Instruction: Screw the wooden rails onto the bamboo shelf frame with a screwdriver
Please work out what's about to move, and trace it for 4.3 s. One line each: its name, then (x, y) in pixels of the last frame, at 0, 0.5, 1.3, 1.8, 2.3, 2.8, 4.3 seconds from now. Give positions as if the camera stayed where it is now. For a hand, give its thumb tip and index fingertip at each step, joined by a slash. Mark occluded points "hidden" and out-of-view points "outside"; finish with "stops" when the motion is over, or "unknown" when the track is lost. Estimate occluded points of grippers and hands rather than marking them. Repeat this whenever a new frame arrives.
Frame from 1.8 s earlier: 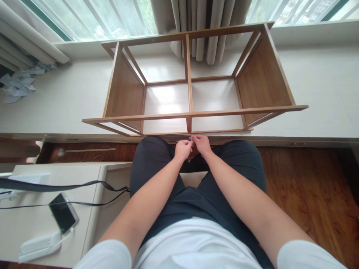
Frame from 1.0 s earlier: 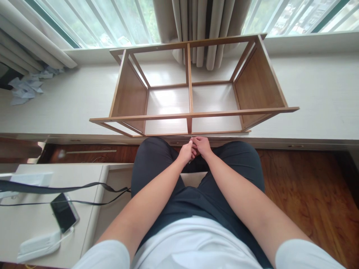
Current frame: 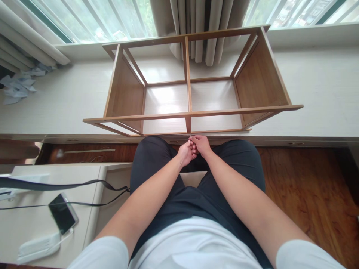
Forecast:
left hand: (190, 140)/(192, 145) (190, 141)/(194, 146) (189, 140)/(192, 144) (194, 144)/(190, 145) (191, 139)/(192, 146) (192, 140)/(189, 147) (197, 111)/(196, 101)

